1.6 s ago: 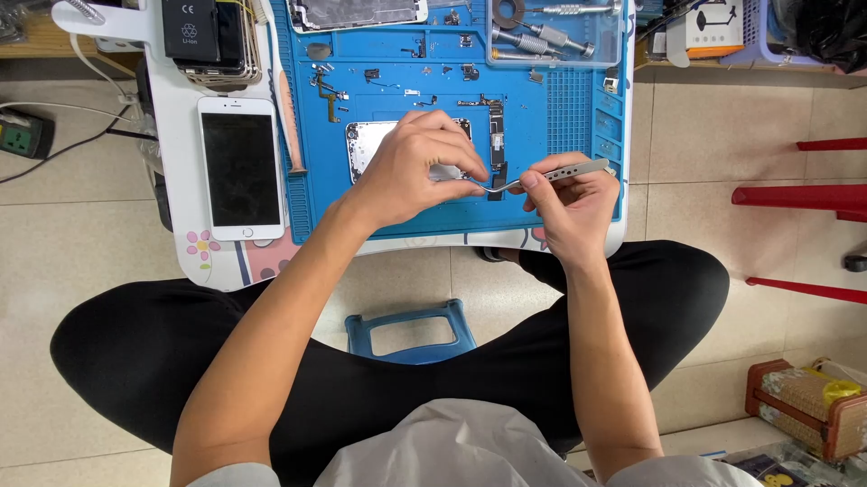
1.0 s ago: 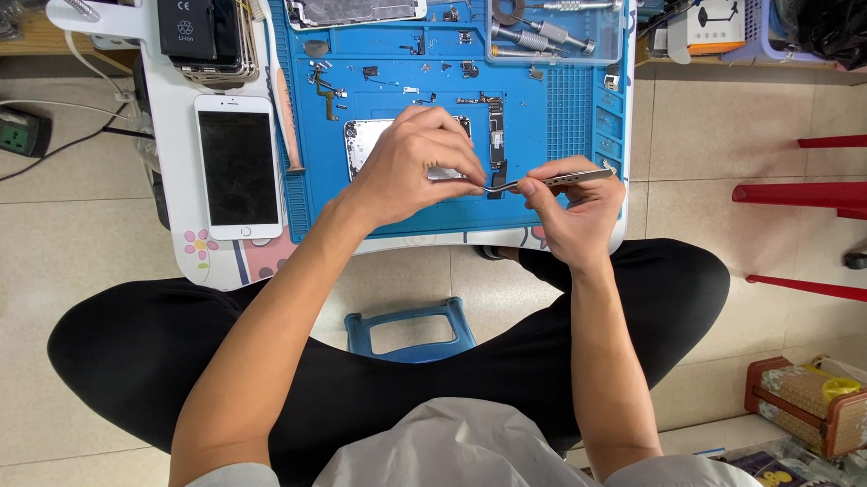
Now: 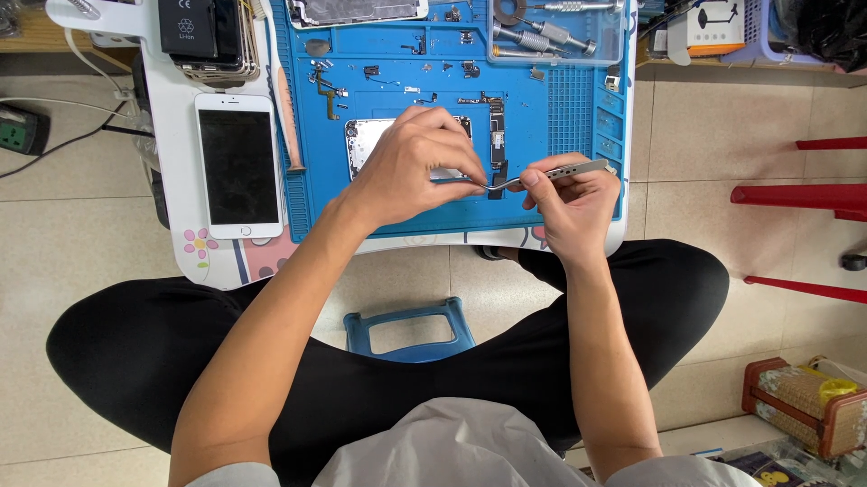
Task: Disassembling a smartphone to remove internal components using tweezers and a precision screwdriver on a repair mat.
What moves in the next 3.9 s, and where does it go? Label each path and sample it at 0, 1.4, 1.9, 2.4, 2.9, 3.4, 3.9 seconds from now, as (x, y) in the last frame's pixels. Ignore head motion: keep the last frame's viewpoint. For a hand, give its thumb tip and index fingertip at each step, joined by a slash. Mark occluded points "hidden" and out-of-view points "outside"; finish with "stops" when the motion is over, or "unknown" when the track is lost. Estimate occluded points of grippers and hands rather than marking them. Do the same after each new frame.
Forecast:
curved metal tweezers: (549, 174) (502, 176) (515, 174) (533, 177) (547, 176) (591, 180) (533, 131)
silver phone rear housing: (406, 150) (408, 149) (408, 149) (409, 149) (409, 155) (429, 172) (437, 195)
left hand: (488, 189)/(486, 186) (452, 171)/(457, 150) (452, 183)/(457, 151) (453, 183)/(457, 156) (452, 185)/(455, 162) (473, 161)/(463, 141) (422, 153)/(404, 87)
right hand: (526, 168)/(530, 167) (484, 161)/(488, 166) (495, 156)/(501, 162) (510, 156)/(517, 161) (526, 154)/(533, 159) (571, 151)/(580, 158) (498, 110)/(503, 111)

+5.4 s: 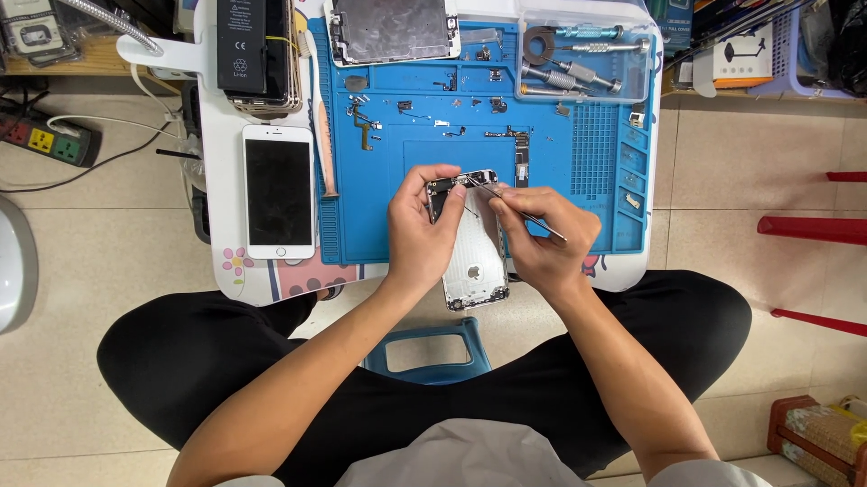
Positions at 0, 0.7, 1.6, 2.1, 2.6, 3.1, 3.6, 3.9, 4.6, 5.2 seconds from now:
right hand: (493, 195)/(502, 202) (492, 196)/(499, 203) (494, 195)/(506, 201) (492, 201)/(488, 198) stops

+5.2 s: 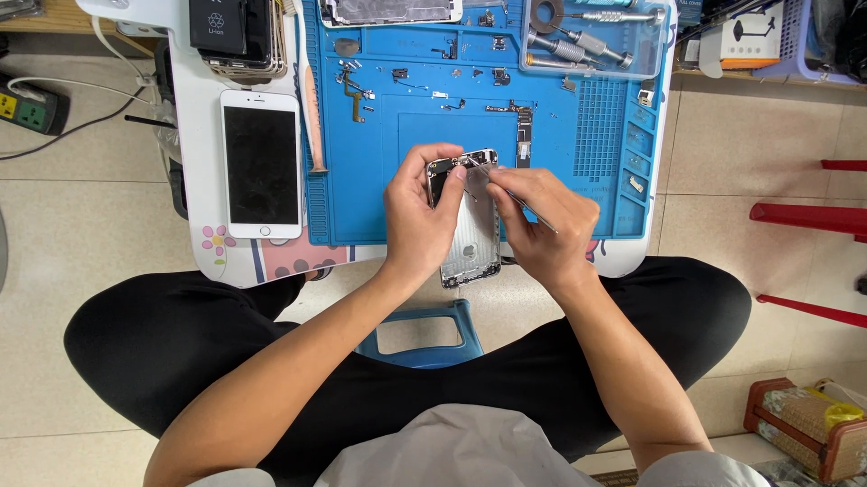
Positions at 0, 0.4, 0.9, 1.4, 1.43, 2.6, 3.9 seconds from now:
curved metal tweezers: (516, 200) (516, 200) (518, 200) (534, 195) (544, 194) (565, 173) (637, 169)
silver phone rear housing: (465, 218) (465, 217) (466, 219) (466, 218) (466, 218) (456, 175) (423, 150)
left hand: (457, 167)/(458, 147) (455, 167)/(456, 147) (456, 168)/(457, 149) (453, 167)/(455, 145) (454, 167)/(455, 145) (491, 213)/(459, 104) (441, 191)/(456, 146)
right hand: (493, 181)/(486, 178) (494, 180)/(486, 178) (494, 179)/(488, 178) (508, 178)/(502, 174) (522, 176)/(510, 171) (516, 160)/(534, 165) (626, 162)/(622, 163)

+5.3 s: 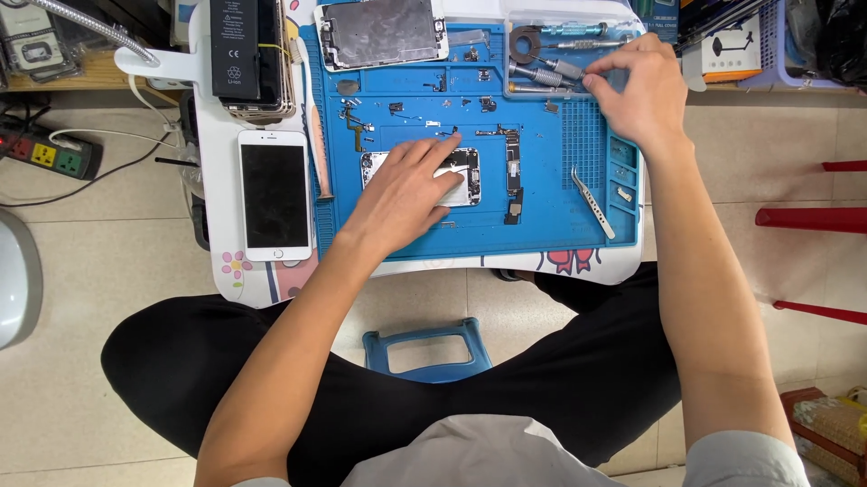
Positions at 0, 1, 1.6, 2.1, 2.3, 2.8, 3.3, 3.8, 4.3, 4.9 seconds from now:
silver precision screwdriver: (570, 70) (514, 170) (509, 165) (506, 169) (505, 169) (499, 171) (500, 173) (491, 174) stops
left hand: (441, 210)/(452, 182) (468, 222)/(468, 197) stops
right hand: (587, 76)/(589, 71) (505, 174)/(500, 144) (497, 174)/(511, 147) (494, 177)/(508, 157) (494, 178)/(507, 157) (488, 180)/(498, 159) (490, 169)/(486, 169) (483, 164)/(479, 159) (485, 154)/(487, 151) (495, 153)/(490, 152)

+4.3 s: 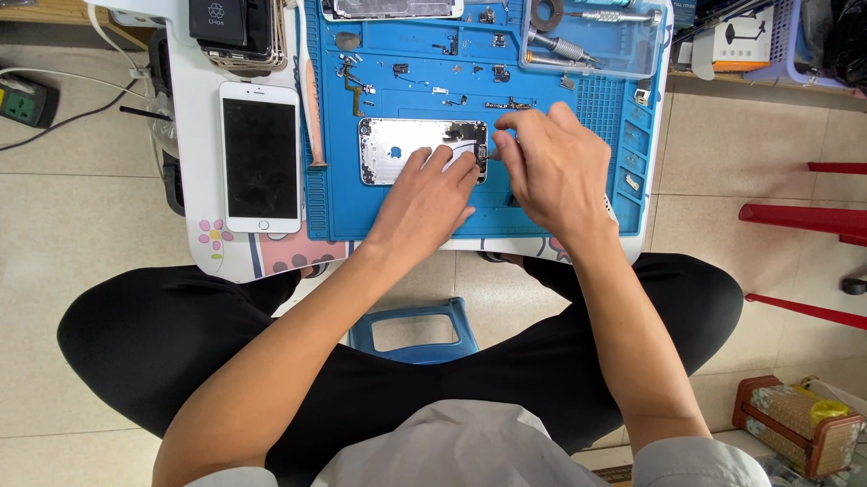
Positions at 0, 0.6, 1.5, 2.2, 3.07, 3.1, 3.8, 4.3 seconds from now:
curved metal tweezers: (607, 204) (607, 204) (607, 204) (607, 204) (607, 204) (607, 204) (615, 195) (617, 163)
silver precision screwdriver: (497, 153) (501, 151) hidden (620, 57) (598, 40) (598, 40) (602, 48) (602, 48)
left hand: (480, 204)/(478, 173) (475, 206)/(475, 173) (471, 192)/(475, 146) (476, 191)/(474, 140) (474, 188)/(477, 145) (474, 188)/(477, 145) (471, 185)/(473, 161) (471, 184)/(472, 152)
right hand: (501, 129)/(502, 127) (512, 130)/(506, 128) (497, 134)/(490, 130) (619, 63)/(619, 42) (606, 43)/(600, 32) (607, 42)/(600, 31) (599, 181)/(603, 180) (593, 157)/(607, 141)

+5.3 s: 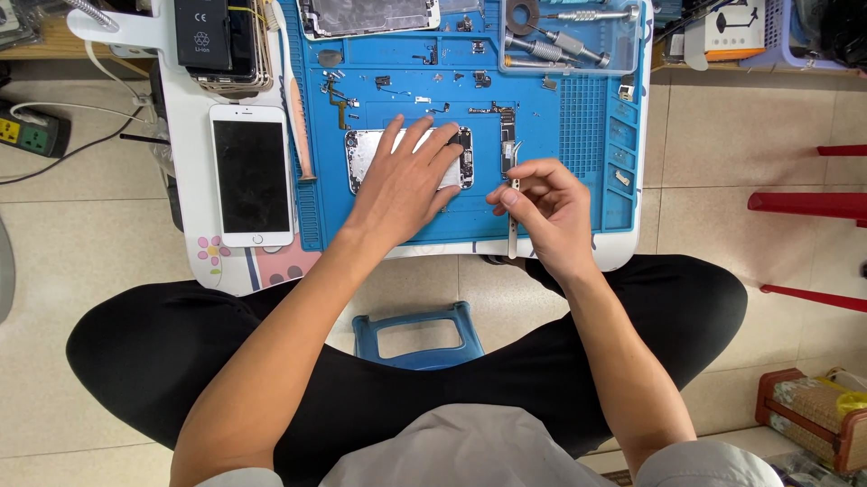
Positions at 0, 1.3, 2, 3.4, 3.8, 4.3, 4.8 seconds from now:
curved metal tweezers: (513, 203) (535, 188) (514, 188) (481, 213) (481, 212) (549, 166) (542, 169)
left hand: (454, 189)/(458, 151) (458, 188)/(461, 151) (453, 186)/(454, 146) (455, 185)/(454, 147) (454, 184)/(454, 145) (460, 175)/(469, 158) (478, 172)/(480, 176)
right hand: (503, 193)/(509, 174) (516, 174)/(499, 174) (486, 185)/(486, 181) (468, 217)/(462, 213) (469, 216)/(462, 214) (516, 169)/(522, 160) (507, 176)/(510, 165)

